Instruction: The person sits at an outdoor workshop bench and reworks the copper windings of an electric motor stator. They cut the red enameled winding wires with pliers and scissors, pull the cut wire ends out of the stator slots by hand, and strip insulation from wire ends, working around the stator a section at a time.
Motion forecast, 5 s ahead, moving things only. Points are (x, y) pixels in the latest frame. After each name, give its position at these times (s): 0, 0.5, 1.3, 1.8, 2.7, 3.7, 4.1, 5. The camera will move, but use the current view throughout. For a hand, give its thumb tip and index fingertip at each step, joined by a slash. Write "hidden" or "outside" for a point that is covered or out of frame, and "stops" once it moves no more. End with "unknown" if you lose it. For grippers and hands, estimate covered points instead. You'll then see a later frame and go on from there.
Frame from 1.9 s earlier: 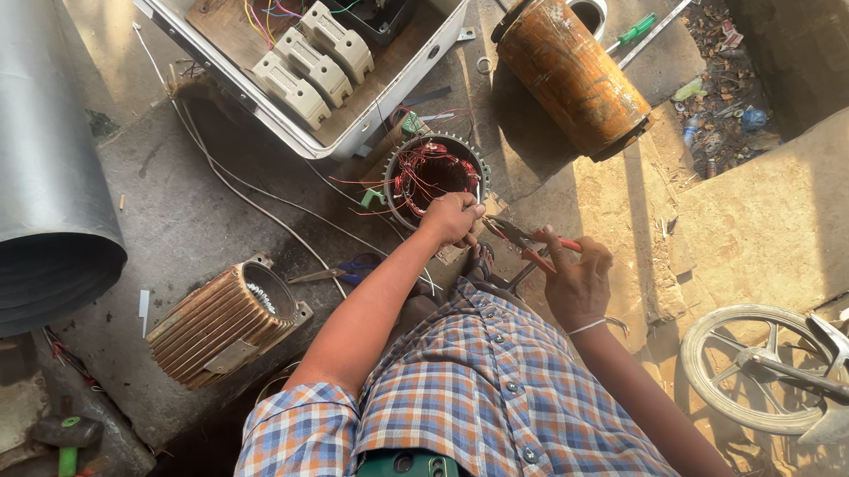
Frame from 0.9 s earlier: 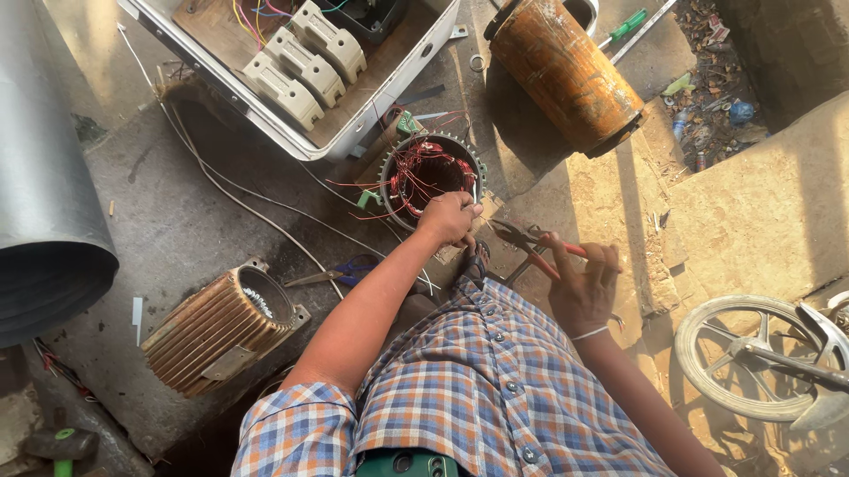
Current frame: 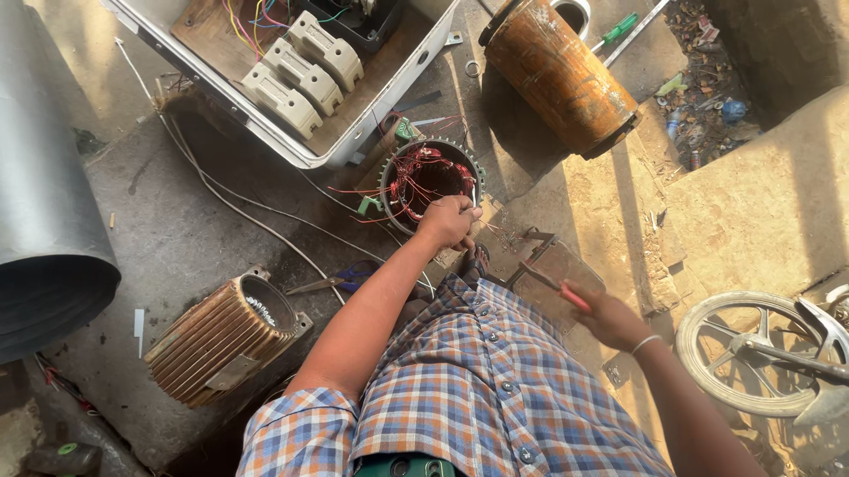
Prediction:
red-handled pliers: (557, 286) (514, 248) (526, 283) (525, 245) (526, 254) (536, 274) (549, 305) (483, 263)
left hand: (480, 210)/(476, 222) (478, 211)/(475, 222) (478, 214)/(473, 223) (481, 213)/(475, 225) (476, 214)/(473, 227) (469, 211)/(467, 222) (467, 229)/(466, 207) (487, 231)/(486, 223)
right hand: (567, 317)/(562, 284) (517, 271)/(533, 238) (542, 309)/(536, 270) (548, 263)/(540, 235) (531, 274)/(543, 239) (550, 302)/(534, 281) (560, 322)/(540, 291) (466, 283)/(473, 265)

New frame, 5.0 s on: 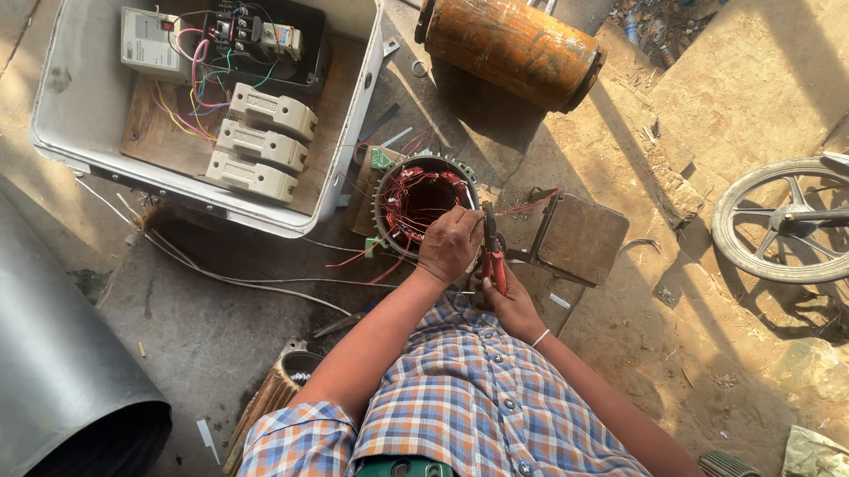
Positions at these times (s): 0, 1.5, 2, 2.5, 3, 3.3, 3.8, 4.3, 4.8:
red-handled pliers: (492, 252) (521, 266) (601, 296) (585, 229) (518, 226) (513, 222) (518, 234) (516, 219) (518, 229)
left hand: (483, 224)/(480, 216) (509, 218)/(524, 213) (364, 282)/(362, 277) (406, 281)/(405, 278) (456, 216)/(454, 219) stops
right hand: (484, 278)/(483, 257) (518, 269)/(517, 268) (581, 269)/(583, 260) (591, 238)/(588, 233) (539, 233)/(532, 202) (545, 222)/(525, 199) (545, 239)/(526, 228) (542, 219)/(525, 195) (537, 246)/(516, 221)

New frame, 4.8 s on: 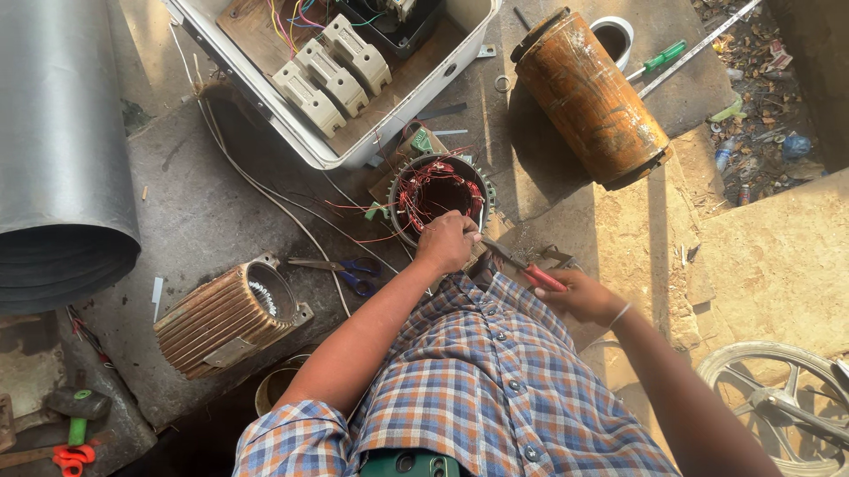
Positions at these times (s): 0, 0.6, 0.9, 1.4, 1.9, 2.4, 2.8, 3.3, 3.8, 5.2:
red-handled pliers: (525, 269) (523, 258) (528, 260) (531, 261) (538, 237) (503, 170) stops
blue-handled scissors: (337, 266) (337, 266) (337, 266) (337, 266) (337, 266) (337, 266) (337, 266) (344, 260) (343, 261) (385, 258)
left hand: (479, 235)/(474, 235) (477, 235)/(472, 235) (474, 235)/(470, 237) (471, 236)/(468, 237) (457, 250)/(454, 240) (381, 335)/(379, 332) (455, 293)/(448, 273) (460, 291)/(463, 290) (440, 291)/(445, 293) (382, 305)/(384, 302)
right hand: (535, 296)/(529, 265) (542, 277)/(545, 245) (552, 284)/(546, 249) (534, 278)/(539, 247) (546, 257)/(541, 255) (512, 215)/(519, 218) (388, 282)/(388, 277) (372, 282)/(367, 262) (375, 275)/(364, 256) (411, 274)/(409, 253)

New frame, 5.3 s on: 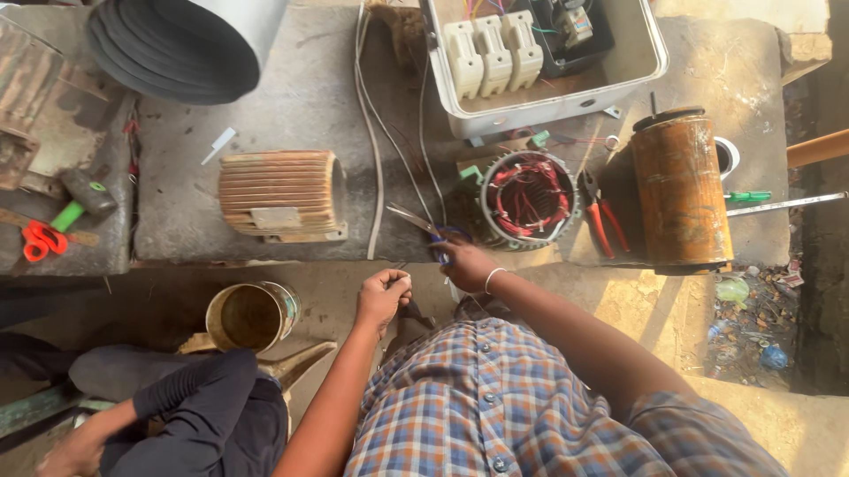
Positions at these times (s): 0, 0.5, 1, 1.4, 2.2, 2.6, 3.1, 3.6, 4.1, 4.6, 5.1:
left hand: (409, 280)/(410, 279) (518, 269)/(516, 268) (519, 264)/(518, 264) (514, 261)/(513, 260) (510, 260)/(514, 259) (500, 248)/(504, 244) (509, 250)/(510, 250) (513, 255)/(514, 251) (510, 250)/(511, 250) (511, 247)/(512, 243) (506, 249)/(505, 238)
right hand: (439, 268)/(432, 246) (536, 248)/(523, 241) (527, 249)/(516, 247) (529, 249)/(515, 248) (532, 250)/(515, 248) (528, 249)/(519, 244) (526, 250)/(533, 247) (531, 248)/(530, 243) (526, 252)/(535, 245) (523, 245)/(530, 240) (521, 244)/(526, 239)

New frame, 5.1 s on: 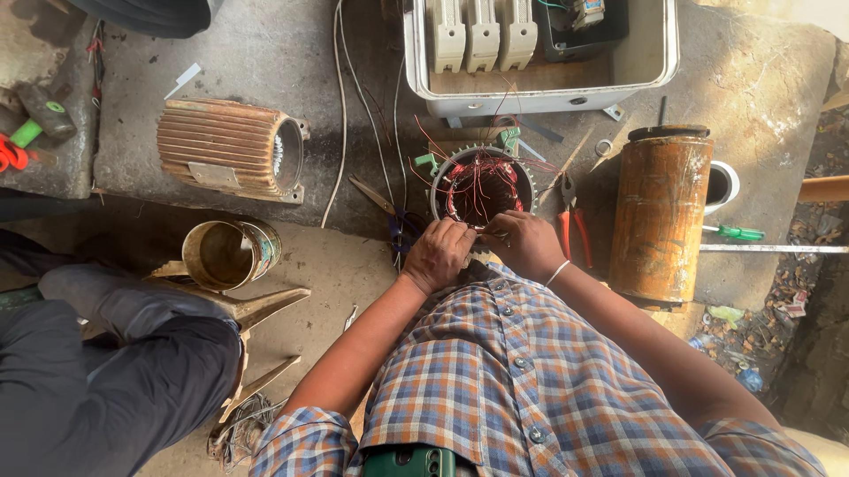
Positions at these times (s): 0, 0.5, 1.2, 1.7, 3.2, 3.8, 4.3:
left hand: (467, 241)/(469, 230) (466, 239)/(473, 231) (468, 238)/(475, 237) (474, 240)/(477, 233) (457, 259)/(456, 238) (474, 241)/(483, 240) (472, 248)/(476, 236)

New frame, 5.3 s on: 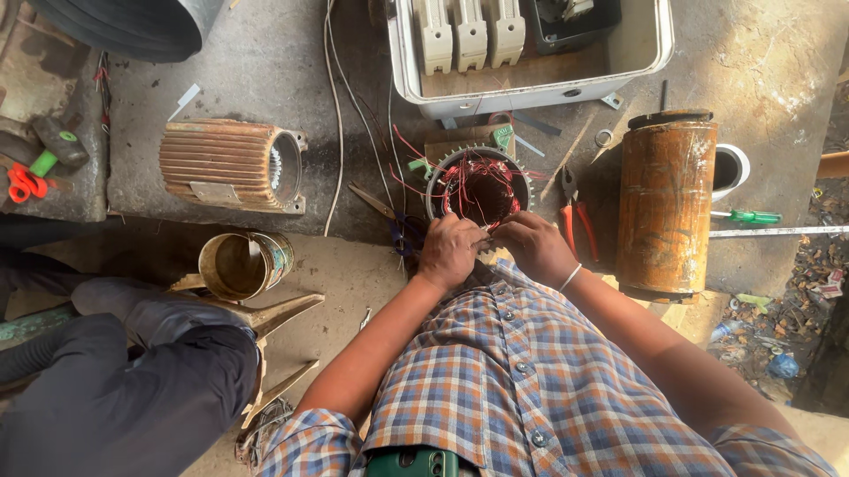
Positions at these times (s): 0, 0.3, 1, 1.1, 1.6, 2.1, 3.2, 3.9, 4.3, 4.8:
left hand: (480, 239)/(486, 234) (475, 244)/(480, 234) (479, 241)/(486, 230) (483, 241)/(489, 231) (451, 250)/(452, 235) (472, 251)/(471, 234) (445, 231)/(452, 227) (455, 217)/(441, 207) (438, 184)/(418, 166) (462, 156)/(470, 140)
right hand: (500, 240)/(497, 236) (499, 240)/(497, 236) (500, 238)/(498, 232) (501, 238)/(499, 231) (505, 240)/(501, 230) (495, 237)/(497, 232) (483, 230)/(490, 224) (518, 216)/(514, 207) (526, 131)/(511, 119) (555, 186)/(548, 178)

